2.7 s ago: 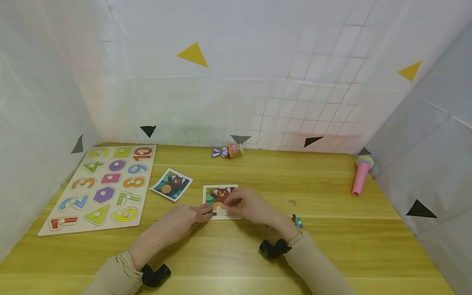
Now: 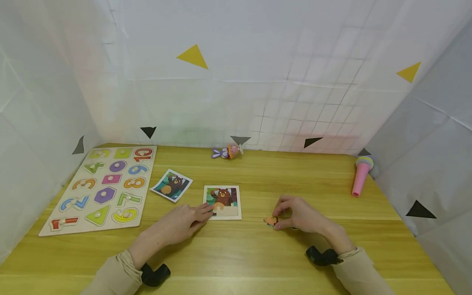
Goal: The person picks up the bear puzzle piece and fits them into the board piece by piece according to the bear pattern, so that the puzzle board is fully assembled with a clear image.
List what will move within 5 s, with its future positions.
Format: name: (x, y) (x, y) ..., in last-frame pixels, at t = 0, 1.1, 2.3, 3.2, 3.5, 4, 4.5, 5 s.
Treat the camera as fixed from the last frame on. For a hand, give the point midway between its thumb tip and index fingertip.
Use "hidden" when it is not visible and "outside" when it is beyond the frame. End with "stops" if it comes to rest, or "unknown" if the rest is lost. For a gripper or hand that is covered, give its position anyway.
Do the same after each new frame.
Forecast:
orange and brown puzzle piece: (271, 221) (257, 210) (223, 211) stops
right hand: (278, 225) (264, 213) (231, 214) (226, 213) (226, 212) (229, 211) stops

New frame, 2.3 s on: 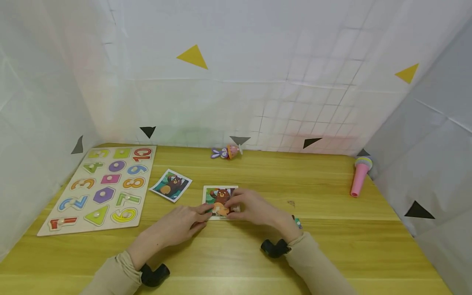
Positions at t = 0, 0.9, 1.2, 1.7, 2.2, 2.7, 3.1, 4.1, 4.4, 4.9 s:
left hand: (216, 219) (215, 216) (217, 215) (220, 219) (225, 220) stops
right hand: (230, 214) (225, 213) (226, 212) (228, 211) (230, 211) (231, 211) (235, 210) (294, 208) (300, 210) (300, 221)

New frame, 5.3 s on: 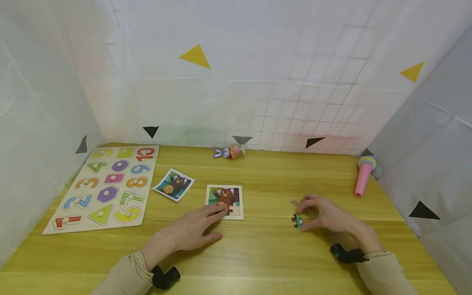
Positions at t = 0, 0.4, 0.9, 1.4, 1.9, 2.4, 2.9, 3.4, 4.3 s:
teal and brown puzzle piece: (297, 220) (297, 220) (291, 219) (274, 212) (250, 207) (237, 207) stops
right hand: (303, 223) (303, 223) (297, 221) (279, 214) (256, 209) (241, 209) stops

